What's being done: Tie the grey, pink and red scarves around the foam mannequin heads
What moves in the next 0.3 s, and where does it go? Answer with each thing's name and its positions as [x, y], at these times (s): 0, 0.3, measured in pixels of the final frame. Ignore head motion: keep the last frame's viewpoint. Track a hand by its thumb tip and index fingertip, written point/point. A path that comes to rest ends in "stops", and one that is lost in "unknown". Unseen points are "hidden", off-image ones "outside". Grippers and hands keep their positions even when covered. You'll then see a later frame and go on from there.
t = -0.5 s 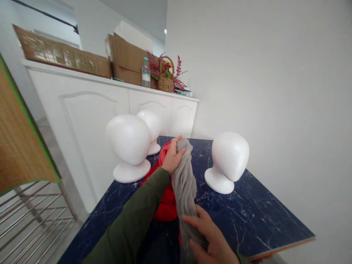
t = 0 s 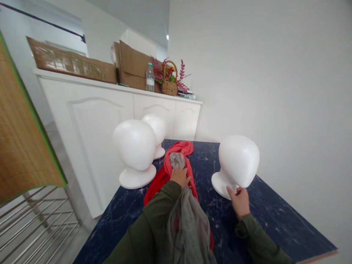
right hand: [227, 188]/[234, 190] [226, 183]/[236, 180]

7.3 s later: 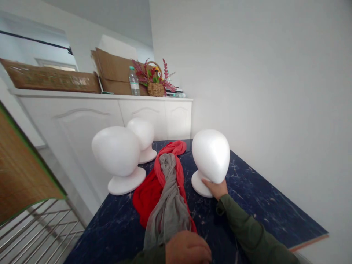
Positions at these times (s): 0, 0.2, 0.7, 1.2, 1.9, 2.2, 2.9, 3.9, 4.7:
grey scarf: [169, 205] [178, 220] [170, 206] [194, 220] [205, 211] [211, 210] [256, 226] [260, 209] [233, 214]
left hand: outside/[215, 262] [184, 191]/[182, 181] [161, 175]/[162, 176] [186, 198]/[190, 199] [170, 189]/[167, 183] [193, 208]/[191, 210] [188, 202]/[183, 205] [197, 181]/[194, 184] [188, 169]/[192, 161]
right hand: [205, 180]/[214, 169] [204, 181]/[214, 170] [212, 188]/[222, 181] [197, 204]/[188, 207] [217, 213]/[207, 219] [223, 213]/[220, 225] [287, 223]/[269, 225] [309, 211]/[310, 223] [261, 222]/[253, 213]

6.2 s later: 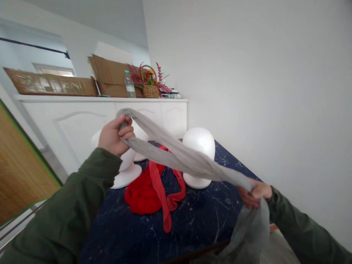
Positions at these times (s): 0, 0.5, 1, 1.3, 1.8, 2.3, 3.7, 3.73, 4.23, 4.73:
grey scarf: [203, 167] [226, 165] [222, 173] [218, 186] [196, 201] [192, 198] [201, 194] [200, 193] [206, 169] [209, 156]
pink scarf: [159, 187] [159, 187] [159, 187] [159, 187] [159, 187] [159, 187] [159, 187] [159, 187] [167, 148] [168, 143]
white foam mannequin head: [199, 151] [199, 151] [199, 151] [199, 151] [199, 151] [199, 151] [194, 152] [190, 152] [204, 139] [212, 131]
left hand: [128, 119]/[131, 118] [168, 127]/[165, 124] [179, 170]/[179, 170] [191, 188]/[195, 179] [196, 190]/[199, 187] [195, 187]/[191, 183] [189, 183]/[187, 174] [189, 184]/[187, 175] [187, 181]/[183, 172] [191, 191]/[192, 180]
right hand: [246, 187]/[244, 194] [223, 126]/[221, 129] unknown

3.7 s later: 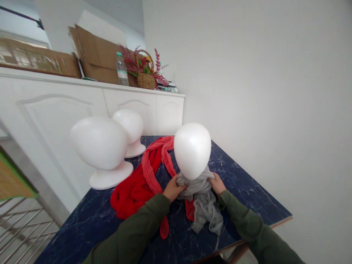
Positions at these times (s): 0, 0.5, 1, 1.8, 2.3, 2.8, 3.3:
grey scarf: [201, 196] [205, 166] [207, 154] [203, 151] [207, 156] stops
pink scarf: [156, 151] [162, 151] [160, 149] [161, 151] [166, 153] [174, 170] [175, 180]
red scarf: [131, 193] [131, 193] [131, 193] [131, 193] [120, 195] [133, 192] [133, 192]
white foam mannequin head: [193, 152] [204, 138] [211, 130] stops
left hand: [188, 185]/[185, 175] [185, 182]/[180, 171] [189, 192]/[190, 181] [188, 189]/[191, 184] [148, 179]/[143, 175] [178, 183]/[180, 182] [173, 175]/[180, 181]

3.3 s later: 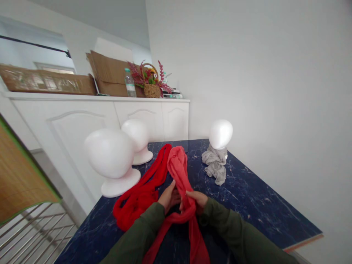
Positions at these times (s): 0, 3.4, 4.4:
pink scarf: [183, 187] [177, 194] [151, 178]
left hand: [178, 182]/[185, 189] [111, 192]/[112, 193] [140, 172]/[142, 169]
right hand: [186, 192]/[181, 204] [220, 204]/[200, 183] [191, 178]/[189, 171]

